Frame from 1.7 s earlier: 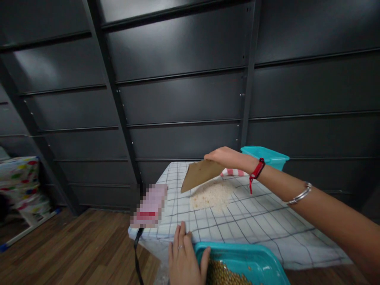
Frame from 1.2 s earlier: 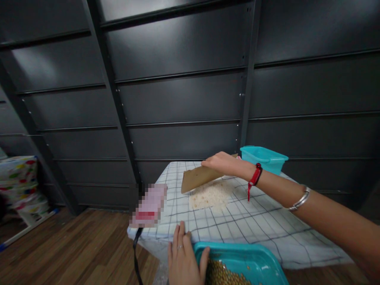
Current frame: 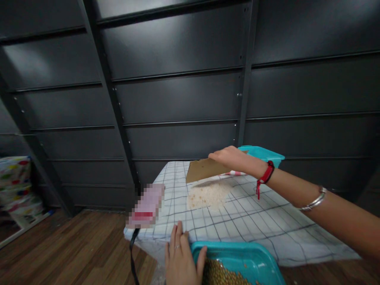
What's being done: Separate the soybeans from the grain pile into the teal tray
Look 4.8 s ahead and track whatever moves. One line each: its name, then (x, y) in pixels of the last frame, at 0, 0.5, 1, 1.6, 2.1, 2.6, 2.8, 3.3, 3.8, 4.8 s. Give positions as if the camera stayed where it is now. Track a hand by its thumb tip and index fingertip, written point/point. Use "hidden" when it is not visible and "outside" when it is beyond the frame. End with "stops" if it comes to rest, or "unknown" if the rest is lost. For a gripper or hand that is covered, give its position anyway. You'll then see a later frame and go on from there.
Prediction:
brown cardboard sheet: (211, 168) (213, 172) (213, 173) (213, 172) (213, 168) (214, 172) (215, 167) (235, 168) (232, 168) (223, 171)
right hand: (219, 160)/(212, 161) (222, 160)/(216, 163) (219, 163)/(214, 165) (221, 162)/(215, 164) (224, 158)/(217, 159) (220, 162)/(215, 164) (227, 157)/(221, 158) (236, 161)/(230, 159) (231, 160)/(226, 160) (222, 161)/(216, 162)

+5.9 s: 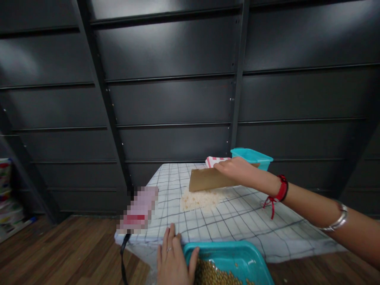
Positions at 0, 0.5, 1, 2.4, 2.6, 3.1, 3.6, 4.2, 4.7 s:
brown cardboard sheet: (220, 177) (225, 176) (237, 178) (250, 184) (252, 189) (250, 189) (252, 190) (255, 190) (258, 190)
left hand: (192, 248)/(181, 237) (194, 249)/(183, 237) (193, 250)/(182, 239) (196, 252)/(185, 240) (196, 252)/(185, 239) (197, 252)/(186, 239) (199, 253)/(187, 239) (203, 252)/(188, 240) (203, 251)/(189, 240)
right hand: (224, 169)/(219, 169) (226, 169)/(223, 170) (241, 170)/(235, 172) (260, 179)/(250, 179) (268, 183)/(256, 184) (266, 184)/(254, 186) unknown

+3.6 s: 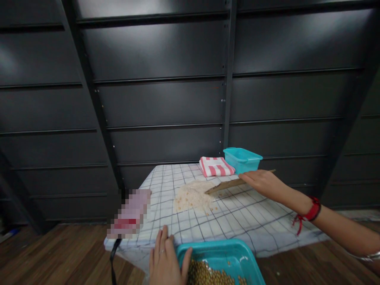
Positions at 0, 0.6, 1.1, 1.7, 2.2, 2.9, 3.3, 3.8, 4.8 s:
brown cardboard sheet: (235, 186) (237, 186) (239, 186) (251, 188) (253, 189) (252, 193) (256, 198) (256, 199) (255, 204)
left hand: (185, 250)/(173, 238) (187, 249)/(174, 238) (187, 248)/(175, 238) (188, 247)/(175, 237) (187, 247)/(175, 238) (188, 245)/(176, 236) stops

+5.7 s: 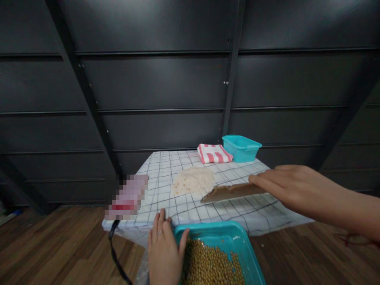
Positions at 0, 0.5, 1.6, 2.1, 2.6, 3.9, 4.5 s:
brown cardboard sheet: (248, 189) (247, 181) (245, 190) (247, 194) (246, 199) (231, 184) (214, 167)
right hand: (273, 179)/(255, 187) (255, 175)/(246, 179) (256, 183)/(244, 187) (261, 186)/(246, 191) (264, 192)/(246, 198) (241, 184)/(232, 185) (221, 164)/(216, 165)

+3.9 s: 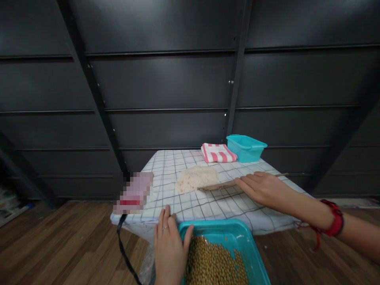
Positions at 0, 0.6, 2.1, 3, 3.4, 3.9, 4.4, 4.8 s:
brown cardboard sheet: (236, 183) (220, 166) (200, 171) (197, 172) (195, 176) (195, 166) (205, 165) (202, 174)
right hand: (247, 183)/(238, 183) (227, 163)/(222, 164) (203, 169)/(201, 172) (202, 171)/(199, 171) (203, 172)/(201, 174) (202, 161)/(199, 163) (214, 163)/(209, 165) (212, 170)/(207, 172)

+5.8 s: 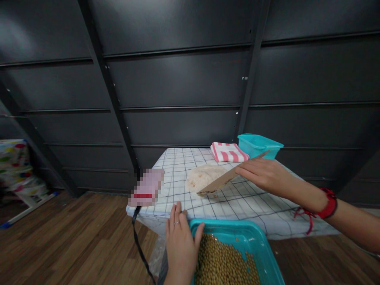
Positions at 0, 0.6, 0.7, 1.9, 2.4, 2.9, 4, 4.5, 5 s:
brown cardboard sheet: (230, 175) (240, 175) (238, 175) (250, 180) (250, 188) (251, 191) (253, 193) (255, 205) (258, 194)
right hand: (247, 171)/(238, 173) (260, 171)/(249, 174) (259, 170)/(248, 174) (269, 174)/(255, 177) (270, 182)/(254, 185) (277, 186)/(257, 187) (277, 187)/(258, 190) (282, 197)/(260, 205) (287, 190)/(263, 193)

